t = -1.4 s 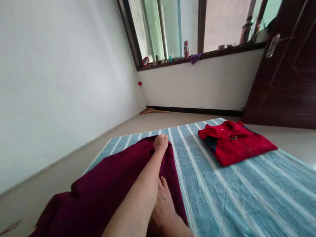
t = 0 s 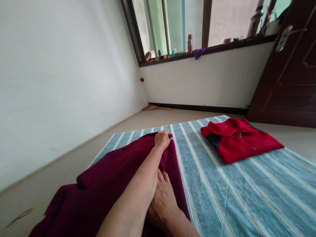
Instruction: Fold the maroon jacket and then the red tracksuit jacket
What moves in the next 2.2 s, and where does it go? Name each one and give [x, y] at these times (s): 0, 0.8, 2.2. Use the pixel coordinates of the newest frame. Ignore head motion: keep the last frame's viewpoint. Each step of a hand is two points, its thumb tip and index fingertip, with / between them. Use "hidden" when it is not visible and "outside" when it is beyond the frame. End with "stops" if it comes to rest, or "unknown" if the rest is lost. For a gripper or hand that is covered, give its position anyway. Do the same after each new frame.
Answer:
maroon jacket: [118, 183] [120, 183] [121, 221]
left hand: [166, 136]/[170, 135] [169, 148]/[174, 148] [164, 151]/[168, 145]
right hand: [139, 193]/[141, 173] [140, 194]/[142, 173] [142, 200]/[145, 180]

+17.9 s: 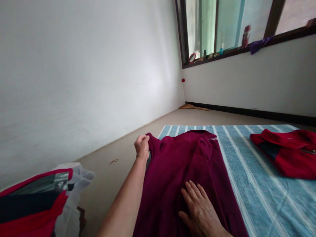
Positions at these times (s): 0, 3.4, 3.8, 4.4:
maroon jacket: hidden [205, 191] [198, 189] [198, 180]
right hand: [179, 213]/[180, 191] [234, 152]/[234, 154] [187, 167]/[186, 161] [189, 167]/[189, 166]

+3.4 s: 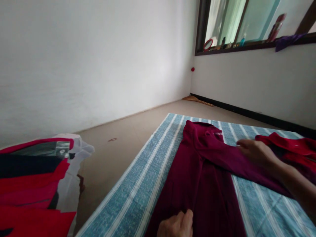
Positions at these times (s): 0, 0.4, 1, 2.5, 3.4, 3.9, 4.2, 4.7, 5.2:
maroon jacket: [205, 178] [198, 174] [199, 167] [199, 169] stops
right hand: [239, 147]/[239, 150] [189, 154]/[189, 149] [191, 155]/[190, 154] stops

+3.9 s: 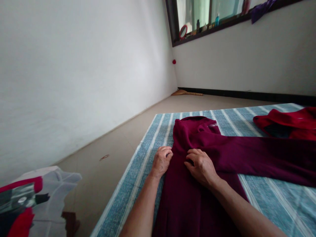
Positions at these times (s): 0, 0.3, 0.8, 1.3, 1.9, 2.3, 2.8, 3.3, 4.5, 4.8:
maroon jacket: [198, 184] [198, 184] [198, 184] [198, 184] [198, 184] [198, 184] [198, 184] [198, 184] [201, 170] [201, 168]
left hand: [172, 153]/[174, 155] [152, 144]/[156, 144] [134, 155]/[132, 154] [138, 153]/[135, 153] [138, 153]/[134, 153] [138, 153]/[134, 153] [138, 153]/[135, 154] [138, 153]/[135, 153] [176, 144]/[173, 145] [177, 144]/[174, 145]
right hand: [186, 162]/[186, 162] [186, 162]/[186, 163] [186, 161]/[186, 162] [185, 161]/[186, 162] [185, 161]/[186, 162] [185, 161]/[185, 162] [185, 161]/[186, 162] [185, 161]/[185, 162] [200, 136]/[204, 133] [205, 133]/[208, 136]

